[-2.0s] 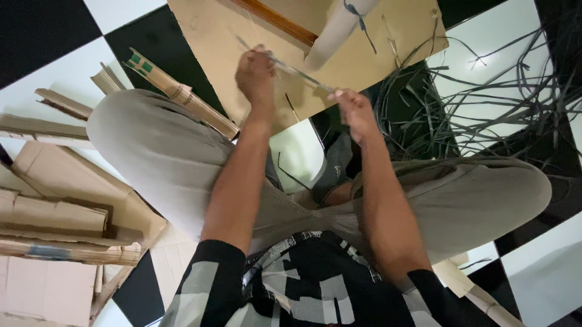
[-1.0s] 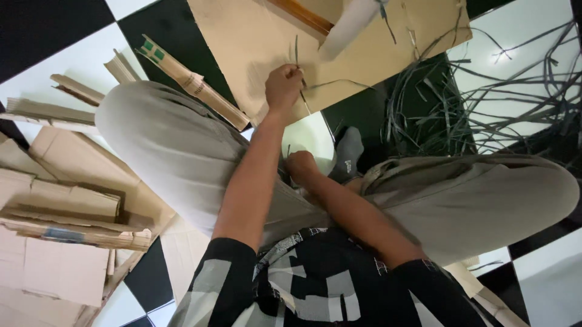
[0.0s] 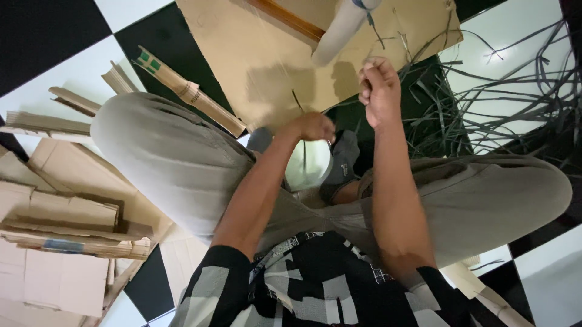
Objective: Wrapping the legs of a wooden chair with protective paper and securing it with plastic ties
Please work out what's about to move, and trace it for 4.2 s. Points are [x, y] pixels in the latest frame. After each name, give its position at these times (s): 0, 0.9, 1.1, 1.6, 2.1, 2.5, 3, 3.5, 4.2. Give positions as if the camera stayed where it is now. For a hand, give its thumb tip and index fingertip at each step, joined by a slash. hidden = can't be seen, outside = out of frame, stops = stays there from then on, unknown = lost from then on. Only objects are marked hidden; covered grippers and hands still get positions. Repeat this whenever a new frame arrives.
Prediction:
short dark plastic tie: [368, 62] [337, 54] [393, 49] [377, 0] outside [345, 14] [361, 45] [355, 52] [351, 46]
left hand: [333, 140]/[322, 139] [312, 47]/[314, 42] [304, 18]/[306, 11] [335, 5]/outside [319, 7]/[315, 6] [317, 35]/[318, 31] [337, 48]/[333, 49] [346, 60]/[344, 59] [342, 70]/[346, 69]
right hand: [367, 67]/[367, 65] [359, 74]/[357, 74] [398, 53]/[393, 67] [376, 8]/[377, 14] [379, 9]/[375, 12] [375, 36]/[372, 37] [355, 62]/[351, 72] [339, 79]/[336, 86] [342, 51]/[346, 53]

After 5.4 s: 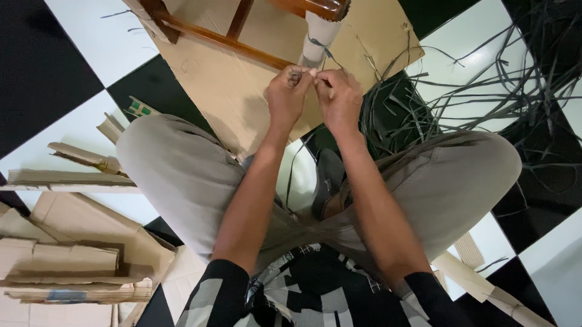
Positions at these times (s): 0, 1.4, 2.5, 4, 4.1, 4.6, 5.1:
left hand: [310, 72]/[308, 74] [309, 82]/[314, 74] [302, 83]/[312, 84] [315, 89]/[322, 83] [316, 86]/[322, 81] [320, 69]/[320, 66] [319, 70]/[318, 66]
right hand: [318, 75]/[315, 79] [323, 81]/[318, 77] [343, 54]/[343, 55] [326, 69]/[323, 64] [325, 70]/[323, 63] [327, 70]/[323, 64] [325, 72]/[324, 69]

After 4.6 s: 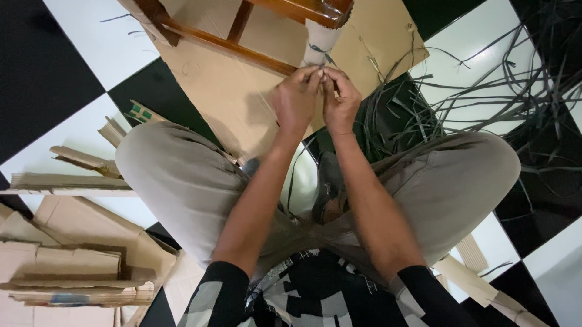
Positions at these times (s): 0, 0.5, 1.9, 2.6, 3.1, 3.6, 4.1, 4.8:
left hand: [319, 74]/[319, 70] [318, 74]/[317, 71] [316, 81]/[313, 67] [310, 73]/[310, 70] [308, 73]/[308, 67] [308, 80]/[307, 73] [312, 120]/[308, 122] [330, 139]/[327, 137]
right hand: [327, 75]/[322, 68] [325, 76]/[323, 73] [321, 79]/[320, 73] [331, 73]/[331, 67] [339, 71]/[335, 73] [330, 88]/[328, 90] [322, 120]/[326, 123] [357, 136]/[357, 136]

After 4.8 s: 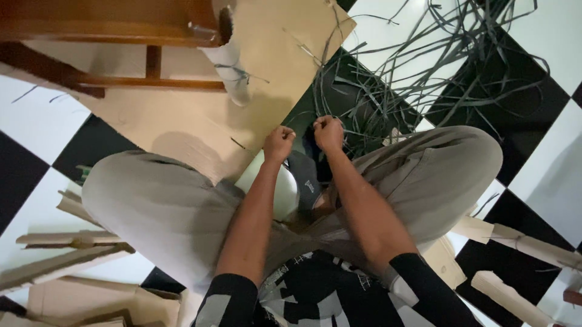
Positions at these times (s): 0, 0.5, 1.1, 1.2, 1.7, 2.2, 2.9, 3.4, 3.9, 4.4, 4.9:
short dark plastic tie: hidden hidden [333, 98] [327, 99] [279, 100] [273, 101] [269, 82] [239, 86] [250, 94] [259, 102] [257, 107]
left hand: [294, 136]/[291, 135] [289, 142]/[286, 140] [289, 136]/[287, 136] [290, 132]/[286, 134] [277, 119]/[277, 124] [278, 136]/[276, 130] [224, 98]/[225, 66] [224, 96]/[225, 101] [242, 109]/[242, 109] [256, 106]/[255, 108] [262, 107]/[260, 111]
right hand: [318, 125]/[320, 124] [332, 103]/[336, 92] [334, 105]/[334, 98] [328, 105]/[328, 97] [277, 139]/[281, 135] [276, 110]/[274, 111] [263, 80]/[256, 75] [261, 70]/[263, 80] [271, 96]/[266, 97] [263, 115]/[261, 123] [268, 121]/[267, 117]

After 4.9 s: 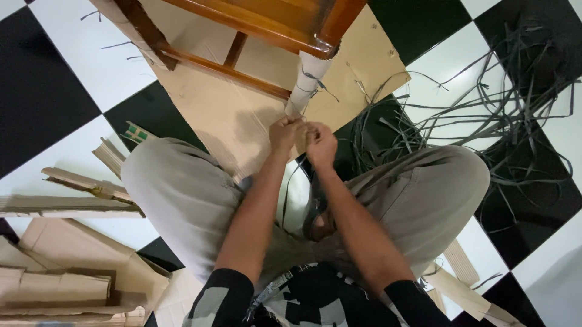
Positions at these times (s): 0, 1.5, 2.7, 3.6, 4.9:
right hand: [310, 132]/[309, 128] [312, 125]/[313, 128] [312, 113]/[309, 116] [312, 115]/[307, 112] [321, 102]/[321, 105]

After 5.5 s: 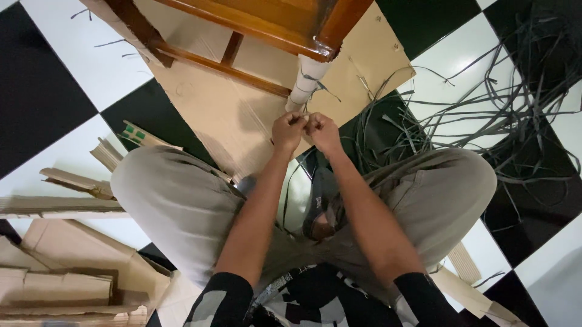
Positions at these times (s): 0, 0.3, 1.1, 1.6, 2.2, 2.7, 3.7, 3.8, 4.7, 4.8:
right hand: [310, 122]/[308, 128] [312, 113]/[309, 113] [315, 111]/[309, 108] [313, 111]/[310, 106] [312, 111]/[311, 113] [312, 113]/[310, 106] [310, 115]/[308, 109] [311, 114]/[308, 110] [322, 111]/[321, 110] [322, 111]/[322, 111]

